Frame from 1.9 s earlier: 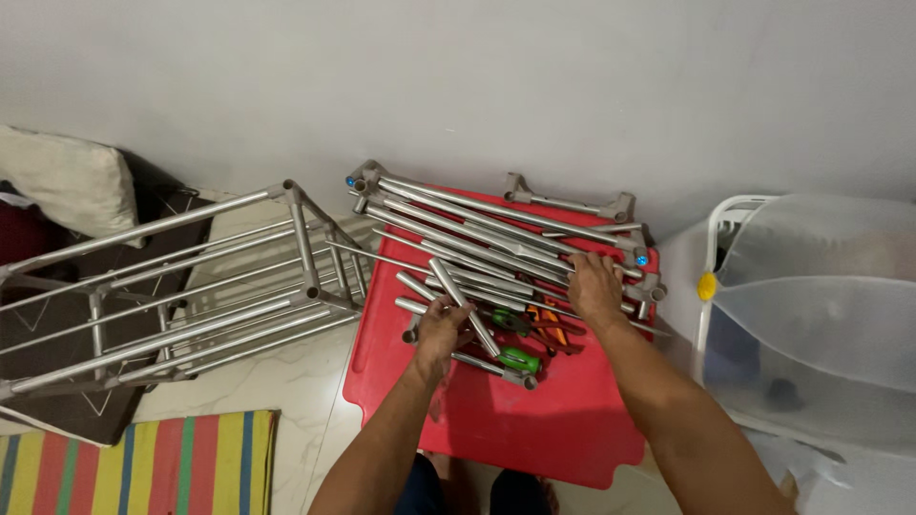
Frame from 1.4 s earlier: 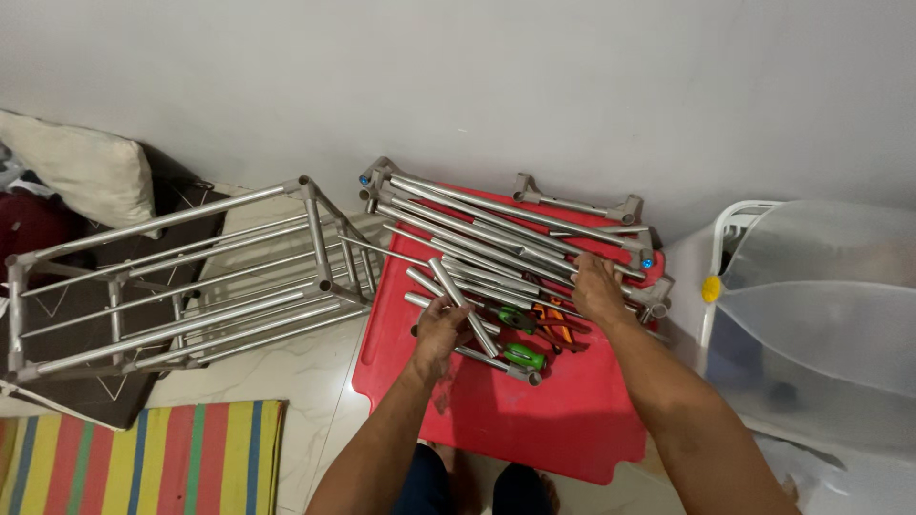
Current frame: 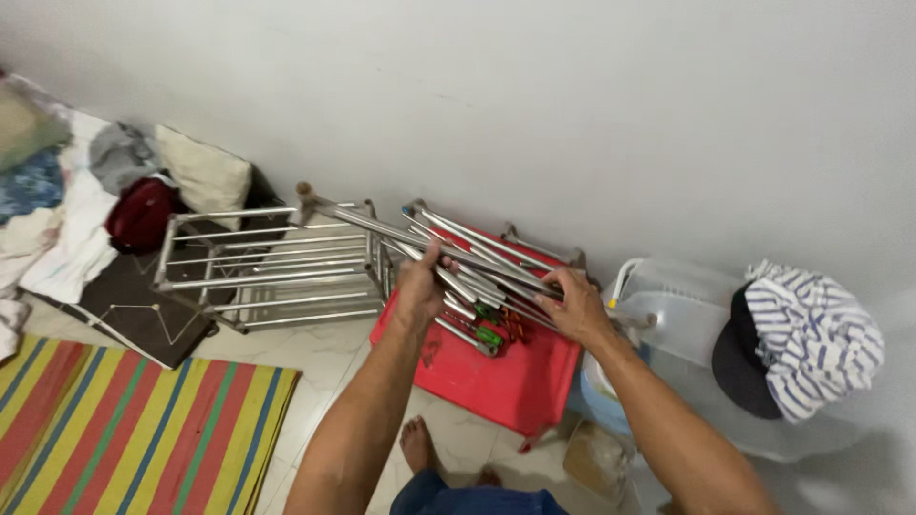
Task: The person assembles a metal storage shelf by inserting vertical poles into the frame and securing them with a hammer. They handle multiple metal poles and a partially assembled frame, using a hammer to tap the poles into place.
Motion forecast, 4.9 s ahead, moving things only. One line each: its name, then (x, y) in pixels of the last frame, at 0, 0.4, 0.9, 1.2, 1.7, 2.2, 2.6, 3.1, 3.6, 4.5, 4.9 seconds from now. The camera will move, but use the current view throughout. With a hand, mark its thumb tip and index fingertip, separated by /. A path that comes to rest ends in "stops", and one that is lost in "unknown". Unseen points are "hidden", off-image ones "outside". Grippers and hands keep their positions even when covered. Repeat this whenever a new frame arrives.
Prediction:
short steel tube: (445, 278) (450, 299) (358, 289) (324, 288) (363, 295) (355, 281) (367, 277) (403, 298) (410, 299) (408, 300) (402, 302)
long steel pole with plastic end connectors: (469, 262) (473, 273) (429, 269) (417, 273) (435, 284) (452, 288) (477, 266) (497, 289) (501, 305) (495, 305) (508, 300)
left hand: (433, 239)/(443, 242) (453, 263)/(455, 263) (352, 247)/(362, 249) (311, 241)/(331, 248) (342, 255)/(361, 258) (345, 250)/(356, 252) (365, 252)/(369, 257) (411, 294)/(416, 286) (416, 297)/(412, 287) (412, 298)/(413, 296) (404, 299)/(404, 295)
right hand: (538, 297)/(547, 281) (496, 312)/(496, 284) (452, 311)/(461, 308) (432, 319)/(448, 316) (424, 323)/(438, 311) (468, 316)/(464, 290) (482, 297)/(490, 275) (485, 290)/(489, 273) (484, 297)/(485, 283) (495, 302)/(492, 288) (466, 301)/(466, 289)

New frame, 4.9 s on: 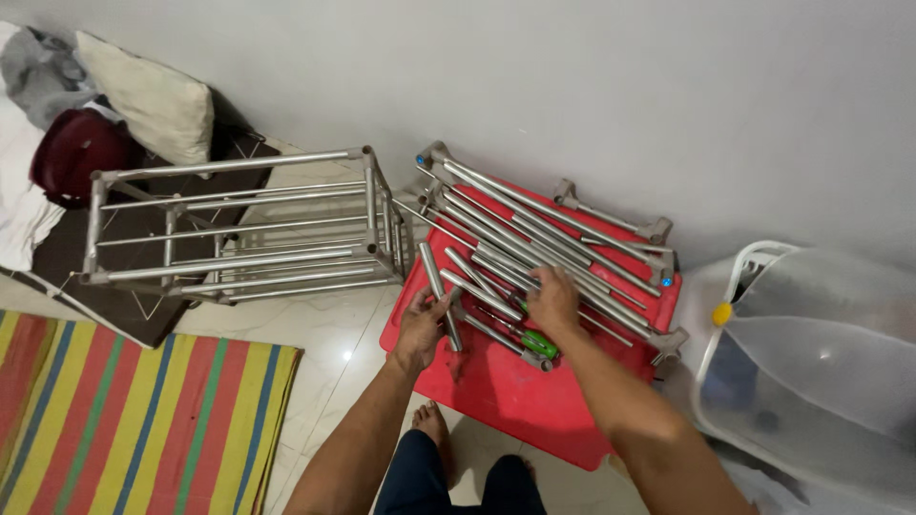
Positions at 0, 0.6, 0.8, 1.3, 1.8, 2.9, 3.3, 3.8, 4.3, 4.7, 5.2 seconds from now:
partially assembled metal shelf frame: (246, 229) (246, 229) (246, 229) (259, 253) (173, 258) outside outside outside outside outside (208, 500)
short steel tube: (441, 298) (335, 286) (318, 287) (292, 295) (242, 307) outside outside outside outside outside outside
left hand: (446, 296)/(443, 286) (339, 285)/(334, 276) (322, 283)/(316, 277) (296, 291)/(294, 286) (246, 304)/(240, 300) outside outside outside outside outside outside
right hand: (534, 290)/(534, 272) (391, 262)/(404, 234) (379, 261)/(387, 249) (364, 271)/(377, 258) (307, 273)/(319, 256) (473, 459)/(506, 416) outside outside outside outside (593, 487)/(595, 496)

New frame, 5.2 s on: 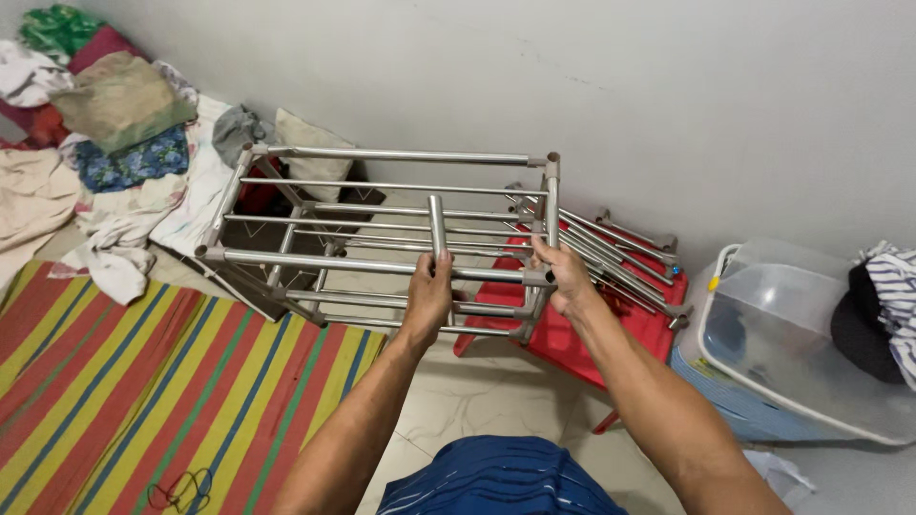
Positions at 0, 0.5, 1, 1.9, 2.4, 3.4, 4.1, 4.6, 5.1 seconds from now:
partially assembled metal shelf frame: (386, 237) (401, 234) (401, 232) (436, 234) (456, 237) (422, 240) (399, 247) (383, 249) (465, 245)
short steel tube: (442, 259) (462, 225) (508, 218) (573, 237) (604, 239) (610, 268) (571, 251) (571, 252) (708, 295)
left hand: (446, 250)/(452, 262) (456, 223)/(478, 228) (521, 233)/(512, 219) (595, 265)/(577, 244) (621, 274)/(602, 257) (607, 306)/(601, 270) (521, 277)/(503, 244) (347, 259)/(281, 281) (426, 247)/(403, 253)
right hand: (535, 238)/(538, 251) (540, 239)/(540, 247) (545, 222)/(522, 239) (614, 255)/(585, 265) (631, 256)/(604, 268) (593, 250)/(580, 271) (567, 232)/(556, 264) (555, 233)/(546, 262) (669, 270)/(657, 289)

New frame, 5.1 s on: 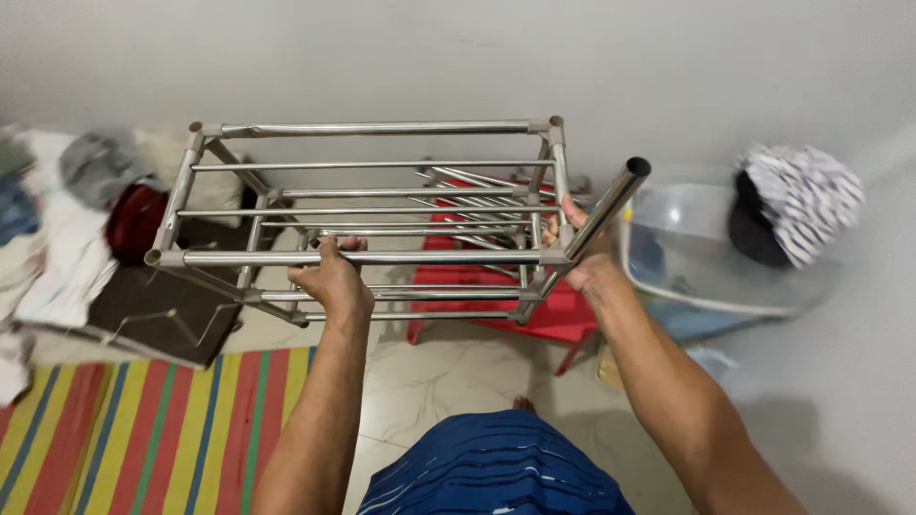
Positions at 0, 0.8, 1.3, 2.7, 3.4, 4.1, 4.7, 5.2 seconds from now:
partially assembled metal shelf frame: (369, 222) (512, 230) (497, 235) (521, 238) (518, 237) (525, 235) (513, 240) (512, 239)
short steel tube: (605, 212) (759, 261) (737, 267) (774, 248) (772, 251) (781, 256) (767, 257) (762, 243)
left hand: (329, 235)/(308, 247) (496, 245)/(469, 233) (519, 252)/(491, 241) (557, 254)/(546, 251) (556, 252)/(539, 246) (557, 253)/(545, 249) stops
right hand: (568, 197)/(562, 218) (708, 245)/(695, 267) (694, 246)/(685, 273) (753, 221)/(754, 251) (744, 230)/(763, 256) (757, 229)/(766, 261) (759, 224)/(746, 258) (725, 229)/(736, 259)

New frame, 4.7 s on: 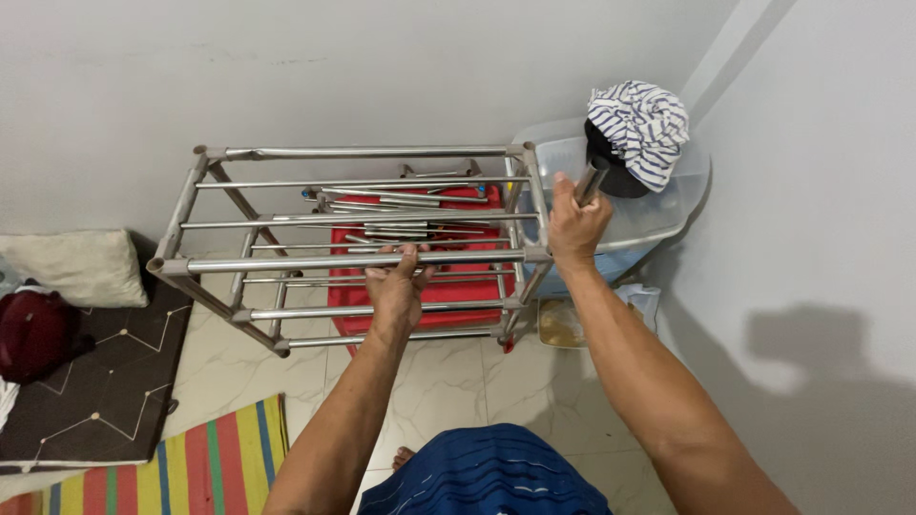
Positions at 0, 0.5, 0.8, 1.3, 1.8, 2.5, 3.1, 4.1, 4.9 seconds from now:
partially assembled metal shelf frame: (358, 243) (360, 242) (361, 243) (354, 238) (354, 246) (357, 238) (357, 243) (372, 228) (371, 231)
short steel tube: (577, 205) (571, 193) (570, 192) (576, 192) (567, 196) (565, 197) (566, 198) (573, 188) (568, 184)
right hand: (562, 177)/(562, 210) (539, 188)/(555, 212) (539, 185)/(554, 206) (546, 181)/(562, 204) (547, 190)/(549, 207) (543, 182)/(548, 207) (537, 186)/(550, 208) (545, 171)/(560, 199) (545, 185)/(542, 192)

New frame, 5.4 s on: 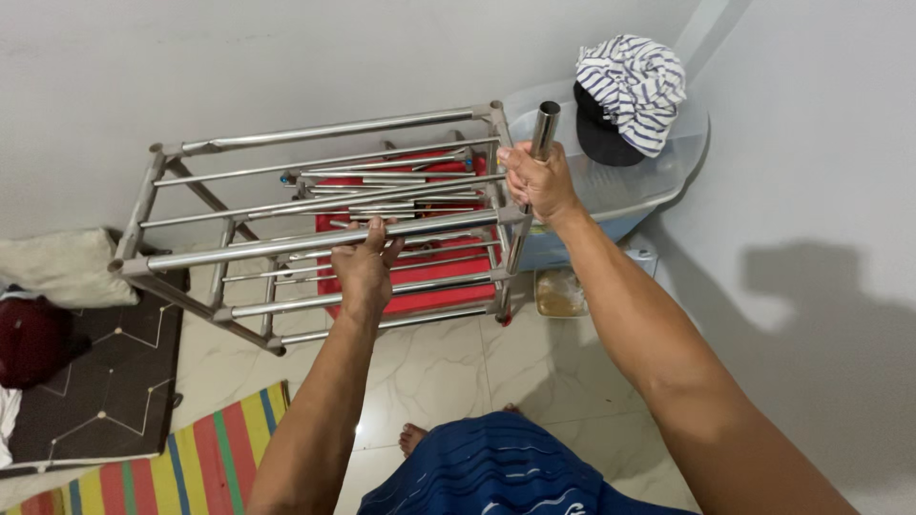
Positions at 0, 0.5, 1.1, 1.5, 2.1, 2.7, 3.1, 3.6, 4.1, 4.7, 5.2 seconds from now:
partially assembled metal shelf frame: (329, 225) (326, 233) (321, 240) (323, 240) (313, 205) (277, 209) (150, 283) (24, 351) outside outside outside
short steel tube: (540, 154) (540, 161) (534, 156) (534, 158) (528, 115) (491, 111) (283, 117) (94, 170) (14, 227) outside outside
left hand: (378, 218)/(376, 221) (380, 222)/(380, 225) (376, 226)/(377, 228) (377, 227)/(376, 231) (350, 203)/(362, 221) (321, 217)/(317, 255) (323, 181)/(294, 168) (161, 216)/(156, 211) (84, 256)/(73, 252) outside outside
right hand: (503, 150)/(524, 176) (513, 148)/(523, 177) (494, 196)/(498, 197) (493, 200)/(495, 204) (487, 166)/(491, 171) (451, 166)/(456, 170) (320, 168)/(321, 175) (165, 223)/(164, 210) (103, 279)/(128, 276) outside/(20, 279) outside

